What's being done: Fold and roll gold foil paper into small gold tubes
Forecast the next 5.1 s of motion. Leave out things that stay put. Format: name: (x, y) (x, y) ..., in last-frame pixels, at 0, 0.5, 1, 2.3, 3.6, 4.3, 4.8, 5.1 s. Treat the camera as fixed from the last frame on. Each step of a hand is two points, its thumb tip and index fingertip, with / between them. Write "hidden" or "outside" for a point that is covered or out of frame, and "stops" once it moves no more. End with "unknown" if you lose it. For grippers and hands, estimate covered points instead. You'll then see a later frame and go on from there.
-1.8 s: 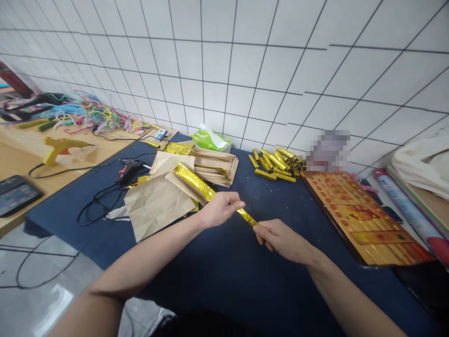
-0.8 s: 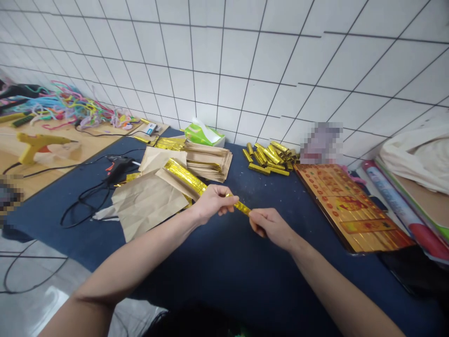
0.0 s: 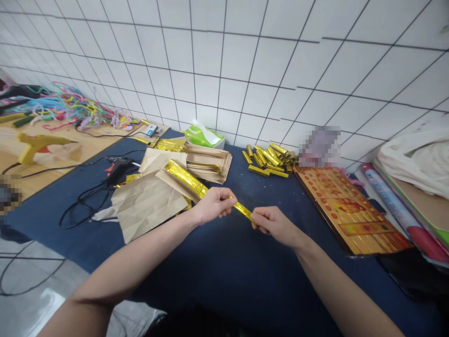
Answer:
folded gold foil paper strip: (243, 211) (242, 207) (259, 214) (247, 211) (241, 206) (241, 205) (246, 212) (246, 217)
left hand: (241, 201)/(235, 205) (241, 199)/(232, 202) (253, 221)/(242, 221) (243, 206)/(236, 218) (235, 192)/(228, 207) (234, 198)/(229, 204) (242, 208)/(236, 221) (246, 216)/(241, 227)
right hand: (249, 214)/(256, 229) (247, 213)/(252, 228) (244, 214)/(254, 228) (258, 202)/(265, 223) (251, 213)/(255, 221) (249, 213)/(256, 229) (253, 210)/(258, 226) (245, 216)/(254, 230)

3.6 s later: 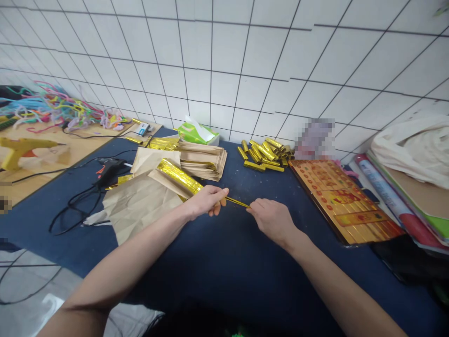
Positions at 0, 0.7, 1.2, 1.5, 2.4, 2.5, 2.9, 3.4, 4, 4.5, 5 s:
folded gold foil paper strip: (237, 202) (237, 202) (242, 209) (243, 214) (239, 211) (239, 209) (239, 216) (237, 205) (240, 204) stops
left hand: (231, 189)/(224, 205) (230, 195)/(225, 202) (238, 205)/(233, 218) (243, 213)/(237, 224) (237, 207)/(233, 216) (236, 205)/(233, 214) (241, 215)/(241, 216) (233, 197)/(230, 200) (235, 195)/(234, 196) (236, 206)/(237, 194) (231, 193)/(234, 193)
right hand: (248, 209)/(252, 216) (245, 209)/(253, 225) (249, 207)/(255, 222) (242, 213)/(251, 226) (245, 210)/(258, 227) (246, 210)/(258, 226) (237, 218)/(247, 234) (245, 210)/(248, 213) (251, 198)/(250, 221) (250, 200)/(250, 215) (254, 200)/(255, 206)

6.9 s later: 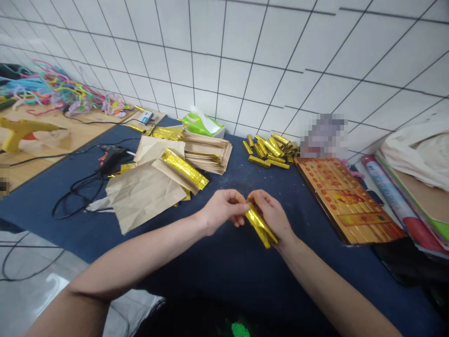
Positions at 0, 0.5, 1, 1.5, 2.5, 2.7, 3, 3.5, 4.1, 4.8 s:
folded gold foil paper strip: (260, 226) (246, 187) (252, 191) (250, 200) (246, 206) (246, 208) (248, 209) (251, 213) (245, 212) (244, 211)
left hand: (253, 206)/(243, 205) (231, 186)/(230, 188) (239, 192)/(235, 194) (247, 199)/(251, 197) (245, 204)/(256, 195) (245, 204)/(258, 197) (248, 203)/(258, 200) (249, 220)/(257, 200) (237, 211)/(252, 201) (242, 206)/(253, 197)
right hand: (253, 191)/(252, 202) (255, 206)/(261, 199) (263, 196)/(263, 199) (263, 192)/(265, 199) (254, 198)/(257, 201) (254, 197)/(255, 202) (257, 197)/(261, 204) (257, 201)/(260, 205) (253, 203)/(257, 207) (250, 200)/(254, 204)

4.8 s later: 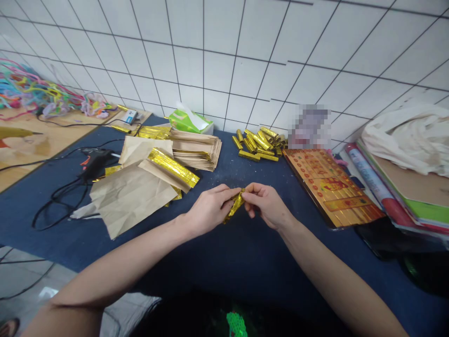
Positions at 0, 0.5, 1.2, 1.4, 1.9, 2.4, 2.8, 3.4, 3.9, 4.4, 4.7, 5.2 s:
folded gold foil paper strip: (235, 205) (236, 203) (240, 197) (236, 194) (240, 197) (238, 188) (240, 191) (239, 192) (239, 194) stops
left hand: (232, 200)/(243, 190) (228, 203)/(246, 192) (230, 207)/(251, 192) (230, 205)/(248, 191) (236, 205)/(247, 193) (228, 195)/(238, 182) (230, 196)/(241, 184) (227, 196)/(242, 186) (230, 196)/(241, 187) (229, 198)/(243, 192) stops
right hand: (240, 194)/(244, 197) (244, 193)/(247, 197) (247, 185)/(250, 189) (243, 187)/(247, 182) (239, 193)/(240, 185) (251, 184)/(249, 183) (250, 187)/(251, 191) (247, 188)/(251, 191) (244, 191)/(249, 193) (251, 185)/(251, 190) (250, 185)/(252, 191) (249, 185)/(253, 186)

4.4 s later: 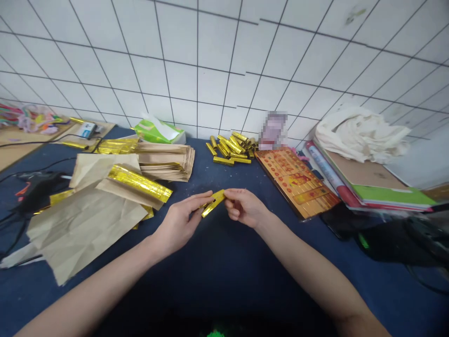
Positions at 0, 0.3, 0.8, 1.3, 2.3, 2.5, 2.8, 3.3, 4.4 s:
folded gold foil paper strip: (213, 202) (214, 203) (215, 204) (214, 207) (210, 212) (209, 213) (211, 213) (219, 208) (216, 196)
left hand: (202, 208)/(217, 200) (204, 209)/(217, 199) (203, 214)/(218, 203) (210, 211)/(215, 204) (210, 208)/(215, 203) (210, 210)/(216, 203) (211, 217)/(220, 204) (214, 212)/(219, 204) (203, 207)/(216, 194)
right hand: (223, 192)/(224, 196) (222, 192)/(226, 197) (222, 191)/(226, 191) (212, 213)/(208, 211) (216, 212)/(213, 214) (217, 211)/(213, 213) (217, 210)/(214, 211) (217, 210)/(223, 190) (224, 193)/(224, 194)

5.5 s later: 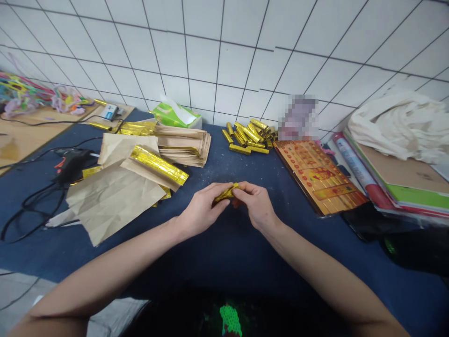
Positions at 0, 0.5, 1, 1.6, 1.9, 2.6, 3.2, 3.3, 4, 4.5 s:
left hand: (227, 200)/(235, 185) (228, 202)/(237, 192) (226, 198)/(233, 189) (222, 196)/(232, 192) (223, 199)/(234, 195) (226, 195)/(229, 189) (221, 184)/(220, 182) (222, 184)/(221, 183) (219, 186)/(212, 187) (224, 190)/(226, 186)
right hand: (232, 190)/(232, 192) (232, 195)/(231, 198) (234, 191)/(228, 195) (230, 193)/(231, 198) (230, 193)/(231, 198) (233, 190)/(235, 181) (237, 189)/(238, 182) (236, 190)/(236, 184) (232, 200)/(225, 189) (237, 190)/(230, 188)

